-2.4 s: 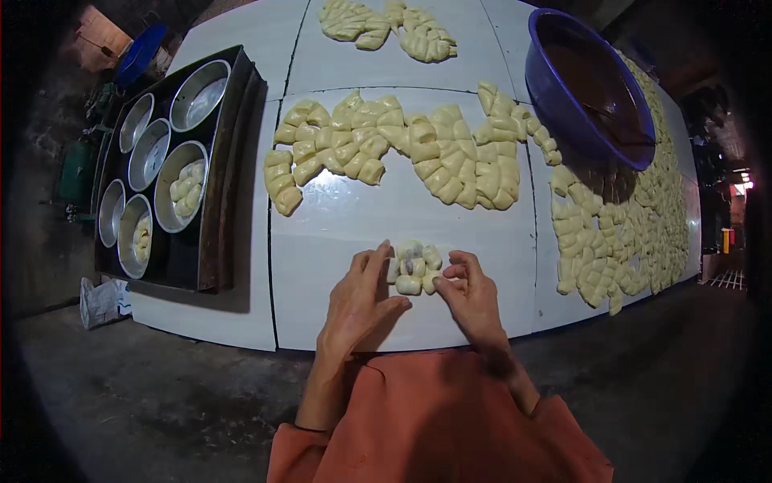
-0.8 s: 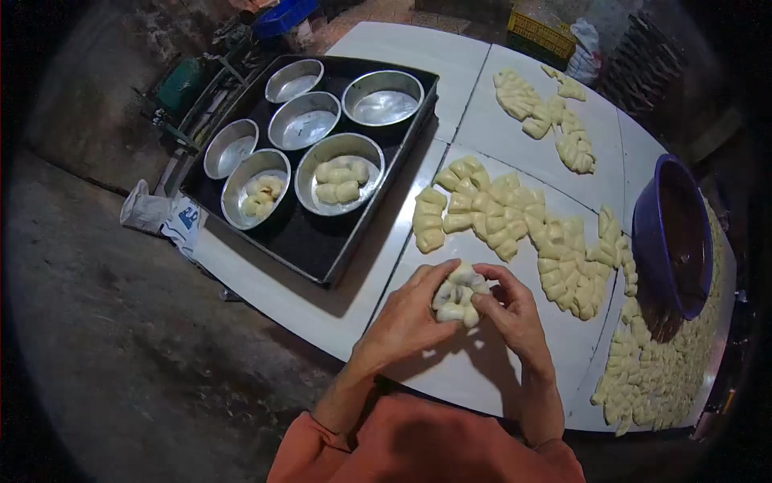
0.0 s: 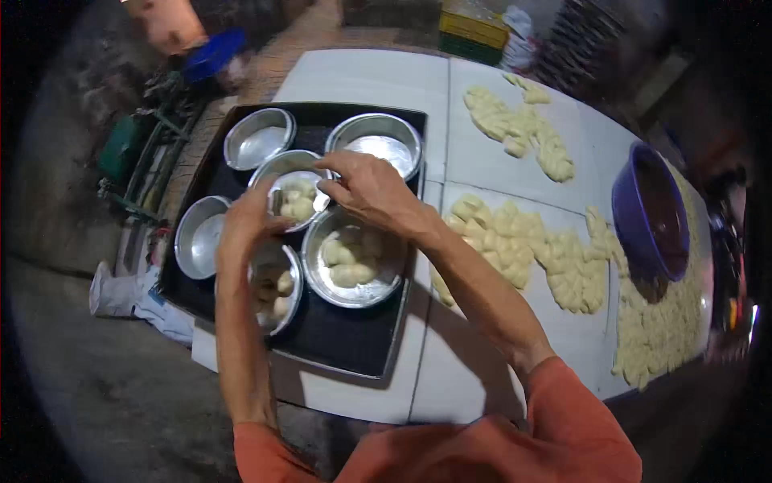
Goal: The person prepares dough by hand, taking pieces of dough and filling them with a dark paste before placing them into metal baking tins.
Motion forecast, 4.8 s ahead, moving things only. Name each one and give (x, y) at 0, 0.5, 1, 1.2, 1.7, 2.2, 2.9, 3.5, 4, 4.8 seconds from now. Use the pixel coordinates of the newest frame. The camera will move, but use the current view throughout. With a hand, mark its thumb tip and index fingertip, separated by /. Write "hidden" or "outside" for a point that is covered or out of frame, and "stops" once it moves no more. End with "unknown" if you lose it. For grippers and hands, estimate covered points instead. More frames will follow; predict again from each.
pale dough piece: hidden (522, 280) (564, 319) (556, 329) (611, 332) (673, 267) (667, 267) (593, 317) (572, 328) (555, 353)
left hand: (292, 221)/(282, 177) (493, 350)/(502, 320) (521, 313)/(524, 292) (555, 341)/(549, 320) (612, 341)/(615, 308) (609, 330)/(603, 305) (620, 318)/(614, 311) (580, 310)/(576, 304) (573, 312)/(567, 308) (547, 343)/(539, 344)
right hand: (336, 185)/(334, 168) (522, 286)/(534, 278) (563, 323)/(562, 312) (566, 331)/(558, 315) (604, 336)/(607, 323) (678, 262)/(674, 259) (668, 250)/(663, 253) (585, 326)/(596, 304) (570, 336)/(570, 321) (555, 355)/(552, 349)

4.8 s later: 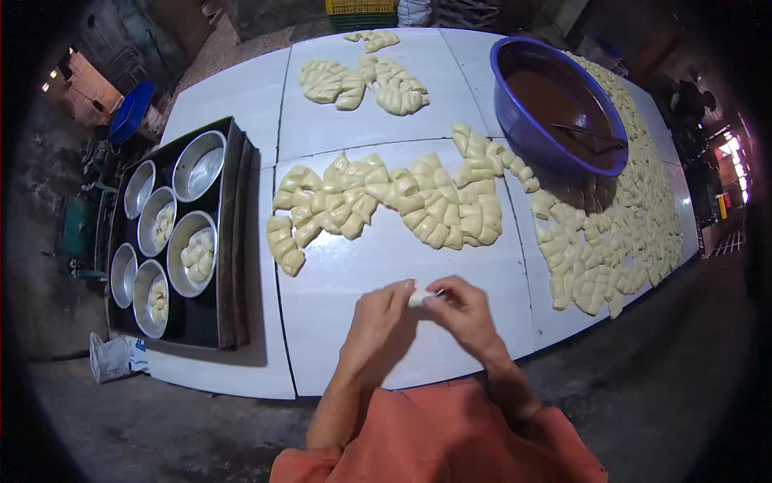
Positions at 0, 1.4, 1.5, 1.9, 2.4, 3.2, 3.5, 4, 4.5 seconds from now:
pale dough piece: hidden (491, 196) (486, 204) (514, 218) (569, 132) (507, 197) (462, 222) (435, 247) (432, 258)
left hand: (412, 287)/(414, 290) (479, 206)/(473, 198) (477, 209)/(470, 203) (532, 228)/(515, 188) (509, 222)/(501, 207) (488, 203)/(500, 204) (443, 226)/(446, 222) (427, 225)/(428, 220) (425, 250)/(432, 240)
right hand: (428, 299)/(427, 291) (485, 203)/(482, 189) (483, 212)/(482, 202) (519, 218)/(514, 206) (569, 124)/(566, 123) (514, 181)/(509, 172) (461, 241)/(465, 209) (437, 243)/(431, 241) (435, 250)/(441, 242)

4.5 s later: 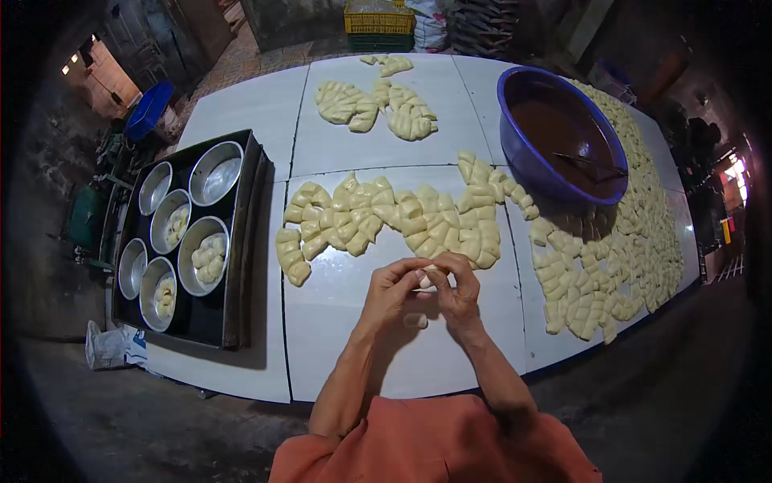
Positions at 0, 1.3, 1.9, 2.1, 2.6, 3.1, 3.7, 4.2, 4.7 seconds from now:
pale dough piece: (427, 278) (397, 317) stops
pale dough piece: hidden hidden (488, 179) (485, 212) (535, 225) (556, 169) (537, 209) (453, 242) (442, 250)
left hand: (421, 270)/(428, 261) (405, 294)/(392, 263) (464, 232)/(444, 204) (479, 226)/(470, 217) (543, 241)/(527, 205) (508, 254)/(501, 245) (516, 221)/(524, 221) (452, 247)/(447, 237) (441, 257)/(441, 247)
right hand: (430, 271)/(436, 263) (435, 199)/(441, 187) (489, 185)/(486, 170) (484, 218)/(480, 211) (543, 222)/(534, 215) (553, 169)/(550, 169) (539, 187)/(534, 187) (458, 257)/(460, 240) (445, 272)/(447, 251)

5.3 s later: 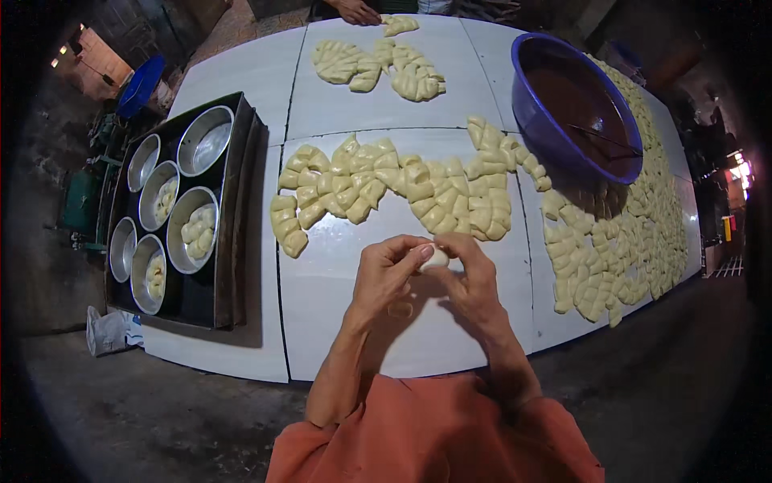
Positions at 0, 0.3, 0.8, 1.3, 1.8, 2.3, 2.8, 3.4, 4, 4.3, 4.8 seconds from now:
pale dough piece: (434, 257) (440, 283) (419, 300) stops
pale dough piece: hidden hidden hidden hidden (503, 158) (506, 203) (542, 210) (572, 140) (505, 210) (464, 214) (441, 236)
left hand: (428, 251)/(430, 249) (401, 283)/(399, 268) (400, 314)/(411, 282) (405, 259)/(401, 223) (456, 211)/(444, 178) (488, 207)/(483, 197) (551, 236)/(539, 205) (503, 229)/(498, 221) (485, 207)/(493, 209) (457, 218)/(455, 209) (439, 214)/(440, 214)
right hand: (435, 262)/(442, 248) (446, 280)/(449, 275) (427, 298)/(433, 300) (454, 191)/(462, 189) (497, 156)/(502, 147) (500, 217)/(505, 203) (564, 188)/(560, 182) (565, 141)/(562, 145) (524, 200)/(518, 187) (466, 230)/(472, 209) (447, 248)/(443, 223)

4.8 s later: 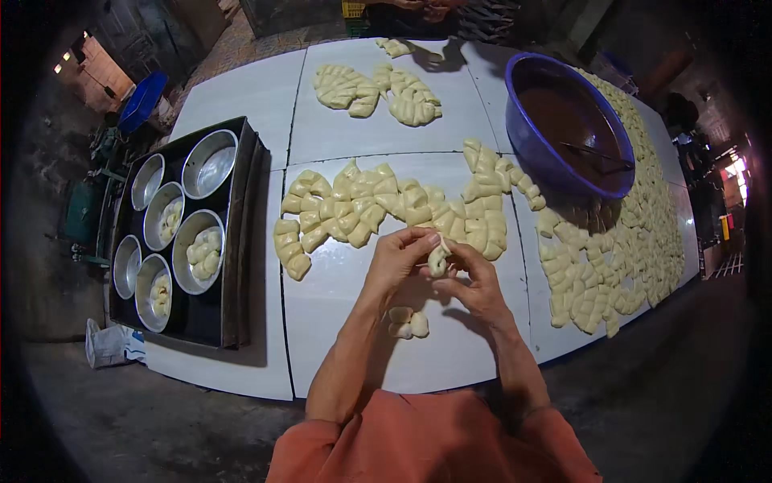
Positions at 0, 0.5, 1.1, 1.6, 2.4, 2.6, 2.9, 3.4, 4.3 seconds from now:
pale dough piece: (438, 258) (439, 273) (442, 293) (418, 308) (424, 306) stops
pale dough piece: hidden hidden hidden hidden (477, 188) (509, 196) (503, 225) (546, 223) (571, 177)
left hand: (435, 237)/(437, 237) (435, 267)/(443, 260) (392, 295)/(389, 286) (393, 319)/(390, 313) (421, 214)/(417, 202) (439, 215)/(427, 192) (488, 233)/(480, 221) (561, 241)/(541, 201) (534, 221)/(533, 219)
right hand: (443, 269)/(439, 246) (443, 260)/(451, 258) (447, 299)/(447, 289) (430, 310)/(429, 302) (486, 186)/(493, 179) (513, 197)/(510, 180) (501, 233)/(503, 222) (558, 212)/(556, 206) (567, 159)/(564, 164)

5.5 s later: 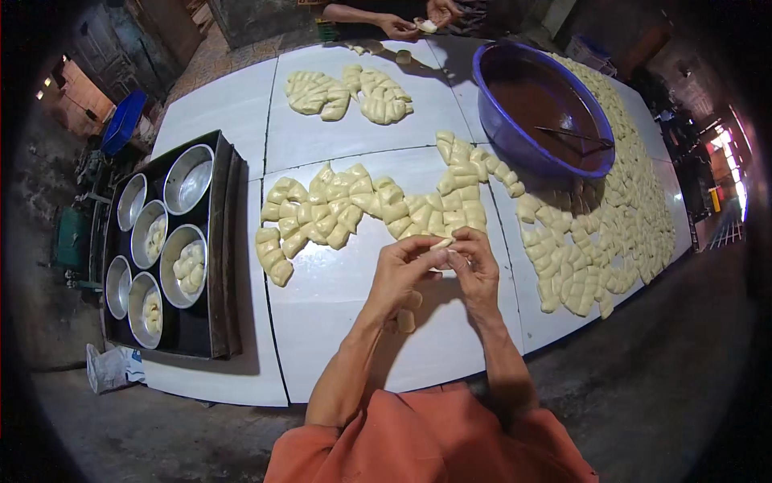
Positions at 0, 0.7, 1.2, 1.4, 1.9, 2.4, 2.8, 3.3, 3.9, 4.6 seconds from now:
pale dough piece: (443, 245) (439, 295) (417, 322) (420, 322) (420, 322) (420, 322) (420, 322) (420, 322) hidden hidden
pale dough piece: hidden hidden hidden hidden (421, 202) (421, 193) (483, 198) (508, 221) (507, 222) (555, 144)
left hand: (440, 248)/(442, 239) (419, 277)/(422, 273) (406, 305)/(407, 292) (398, 284)/(394, 267) (401, 220)/(388, 188) (398, 225)/(382, 187) (396, 223)/(383, 187) (460, 238)/(453, 203) (506, 225)/(494, 188) (506, 217)/(497, 200)
right hand: (449, 258)/(449, 242) (444, 303)/(447, 285) (419, 323)/(421, 314) (427, 253)/(431, 251) (420, 189)/(427, 188) (422, 192)/(426, 191) (488, 193)/(493, 183) (508, 230)/(510, 200) (506, 230)/(513, 209) (557, 129)/(554, 131)

